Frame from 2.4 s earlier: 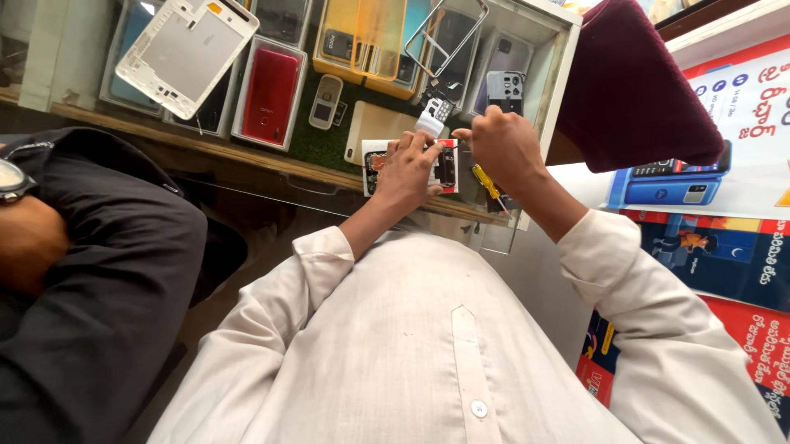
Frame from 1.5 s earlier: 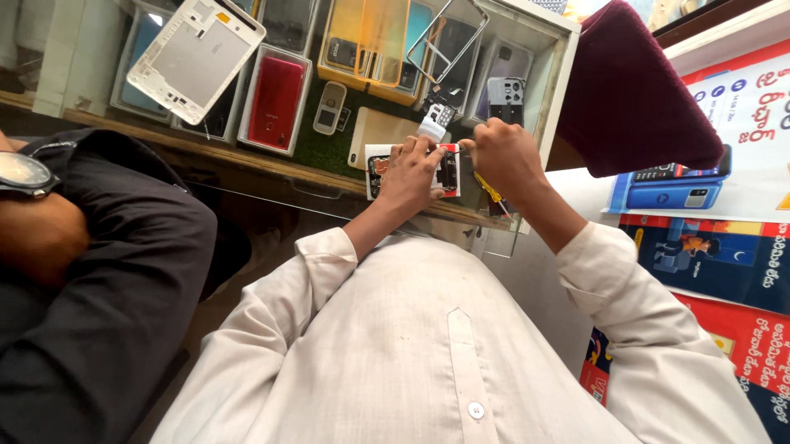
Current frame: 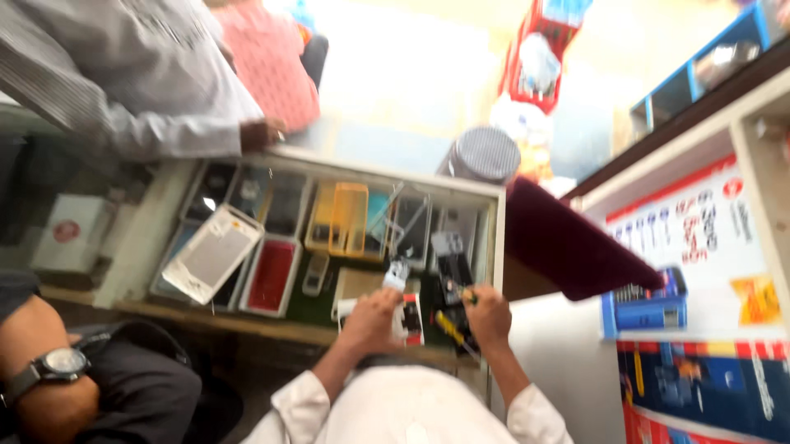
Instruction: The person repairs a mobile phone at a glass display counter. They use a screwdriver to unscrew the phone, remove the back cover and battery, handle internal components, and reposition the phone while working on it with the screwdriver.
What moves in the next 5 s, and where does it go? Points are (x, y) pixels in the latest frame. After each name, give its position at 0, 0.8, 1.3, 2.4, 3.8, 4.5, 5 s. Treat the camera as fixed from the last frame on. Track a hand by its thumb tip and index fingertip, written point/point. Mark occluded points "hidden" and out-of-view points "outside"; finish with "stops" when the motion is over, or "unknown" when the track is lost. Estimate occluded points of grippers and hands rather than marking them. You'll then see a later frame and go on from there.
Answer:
opened smartphone with exposed battery: (377, 319) (382, 301) (390, 309) (414, 291) (415, 286) (404, 286) (407, 288)
green-handled screwdriver: (472, 297) (471, 273) hidden (434, 239) (460, 248) (453, 252) (458, 256)
left hand: (408, 338)/(402, 299) (398, 285)/(383, 268) (383, 281)/(391, 274) (406, 243)/(413, 243) (412, 237)/(417, 237) (400, 238)/(406, 238) (411, 241)/(414, 243)
right hand: (465, 291)/(471, 288) (462, 269)/(467, 269) (463, 258)/(462, 262) (426, 246)/(432, 245) (448, 253)/(446, 241) (445, 253)/(444, 243) (450, 256)/(452, 246)

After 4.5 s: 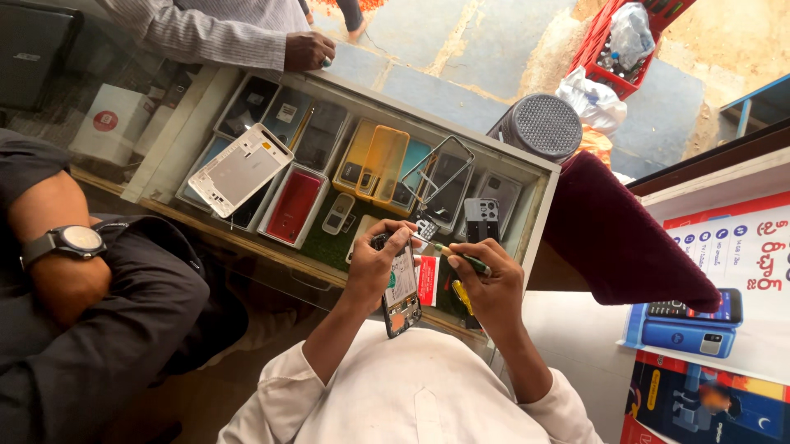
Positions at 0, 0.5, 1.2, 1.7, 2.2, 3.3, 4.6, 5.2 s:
opened smartphone with exposed battery: (399, 284) (402, 286) (397, 281) (379, 284) (376, 282) (363, 277) (367, 275) (370, 279)
green-handled screwdriver: (462, 258) (466, 263) (471, 265) (456, 263) (444, 258) (428, 246) (433, 246) (436, 251)
left hand: (405, 230)/(413, 231) (417, 235)/(421, 237) (364, 218)/(409, 221) (354, 227)/(394, 224) (360, 232)/(392, 219) (364, 230)/(387, 220) (357, 220)/(391, 216) (363, 227)/(395, 220)
right hand: (452, 258)/(453, 245) (457, 262)/(462, 251) (460, 263)/(464, 253) (445, 262)/(450, 253) (431, 257)/(436, 248) (422, 245)/(428, 245) (419, 249)/(426, 239) (424, 254)/(430, 243)

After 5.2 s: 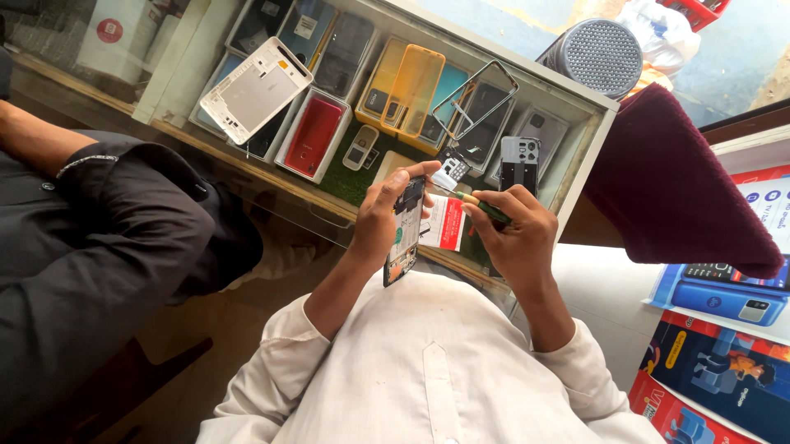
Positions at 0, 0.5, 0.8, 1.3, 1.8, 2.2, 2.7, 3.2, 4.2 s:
opened smartphone with exposed battery: (405, 231) (406, 232) (407, 235) (411, 242) (414, 243) (409, 247) stops
green-handled screwdriver: (481, 205) (483, 207) (481, 208) (481, 213) (483, 213) (489, 216) (495, 217) (498, 217) (497, 205)
left hand: (401, 172)/(435, 166) (406, 176)/(437, 167) (411, 182)/(439, 172) (417, 192)/(446, 182) (422, 194)/(447, 183) (424, 196)/(450, 186) (426, 197)/(451, 188) (429, 200)/(453, 189) (429, 191)/(454, 180)
right hand: (467, 207)/(475, 194) (468, 210)/(475, 193) (470, 211)/(477, 198) (476, 208)/(484, 205) (479, 205)/(484, 208) (476, 214)/(484, 212) (477, 211)/(481, 210) (480, 212)/(483, 209) (480, 200)/(483, 196)

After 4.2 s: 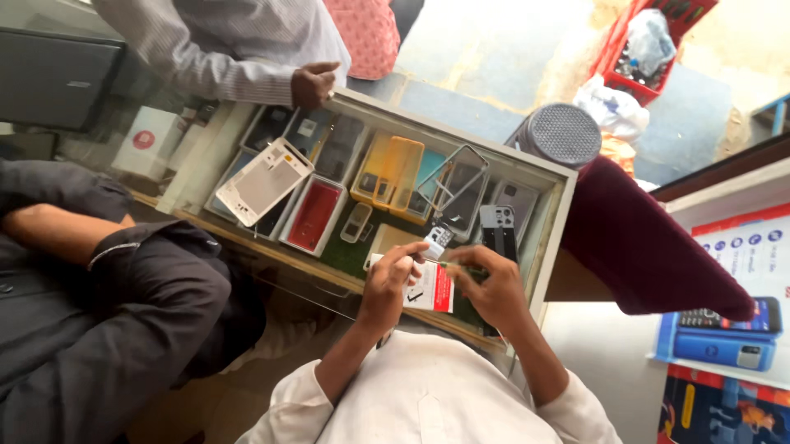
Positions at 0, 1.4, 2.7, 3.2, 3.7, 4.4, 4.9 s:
opened smartphone with exposed battery: (390, 314) (397, 300) (426, 309) (426, 304) (422, 300) (418, 275) (452, 305)
green-handled screwdriver: (464, 269) hidden (529, 275) stops
left hand: (405, 260)/(428, 249) (365, 249)/(393, 234) (382, 255)/(426, 249) (379, 249)/(429, 244) (369, 254)/(413, 244) (366, 254)/(387, 225) (413, 278)/(435, 264)
right hand: (452, 265)/(455, 262) (541, 276)/(541, 257) unknown

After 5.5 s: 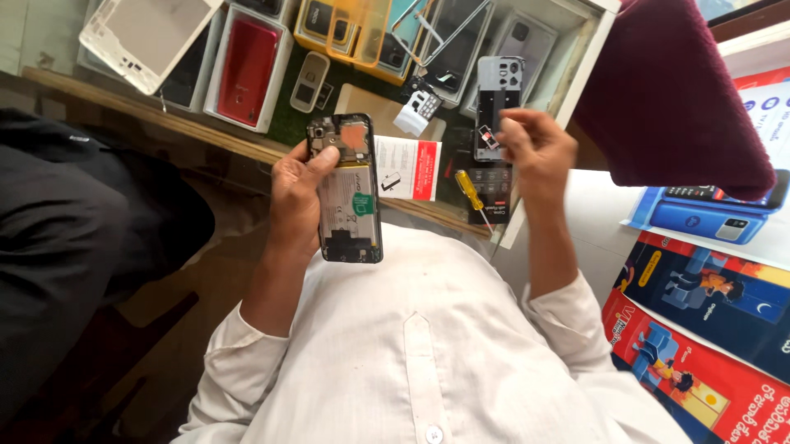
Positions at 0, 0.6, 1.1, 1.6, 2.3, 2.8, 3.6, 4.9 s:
opened smartphone with exposed battery: (346, 187) (353, 170) (362, 179) (379, 179) (408, 185) (366, 177) (352, 181) (362, 189)
black motherboard cover with grey sheet: (418, 107) (418, 107) (428, 112) (506, 115) (417, 167) (461, 157) (422, 124) (413, 117)
left hand: (334, 150)/(345, 141) (326, 142)/(337, 130) (341, 155)/(349, 137) (360, 154)/(374, 135) (389, 164)/(408, 136) (335, 155)/(353, 128) (321, 160)/(335, 137) (335, 171)/(348, 145)
right hand: (506, 123)/(500, 117) (454, 130)/(465, 114) (429, 114)/(451, 94) (520, 112)/(531, 90) (435, 156)/(439, 132) (481, 141)/(482, 125) (429, 110)/(434, 88) outside

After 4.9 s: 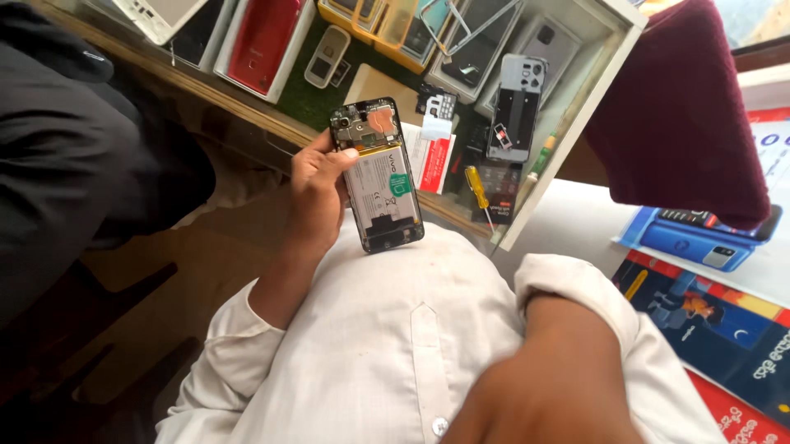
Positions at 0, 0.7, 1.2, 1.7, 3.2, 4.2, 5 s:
opened smartphone with exposed battery: (377, 175) (379, 168) (375, 159) (383, 153) (423, 170) (416, 176) (421, 171)
silver phone frame rim: (467, 15) (467, 15) outside outside (381, 188) (385, 199) (382, 194)
left hand: (352, 153)/(367, 128) (352, 145)/(365, 119) (348, 133)/(363, 110) (359, 129)/(371, 101) (397, 154)/(412, 121) (395, 167)/(406, 130) (396, 161)/(410, 130)
right hand: outside (485, 38)/(475, 19) (485, 16)/(477, 5) (599, 14)/(592, 1) (452, 148)/(468, 140) (408, 196)/(403, 182) (412, 192)/(405, 179)

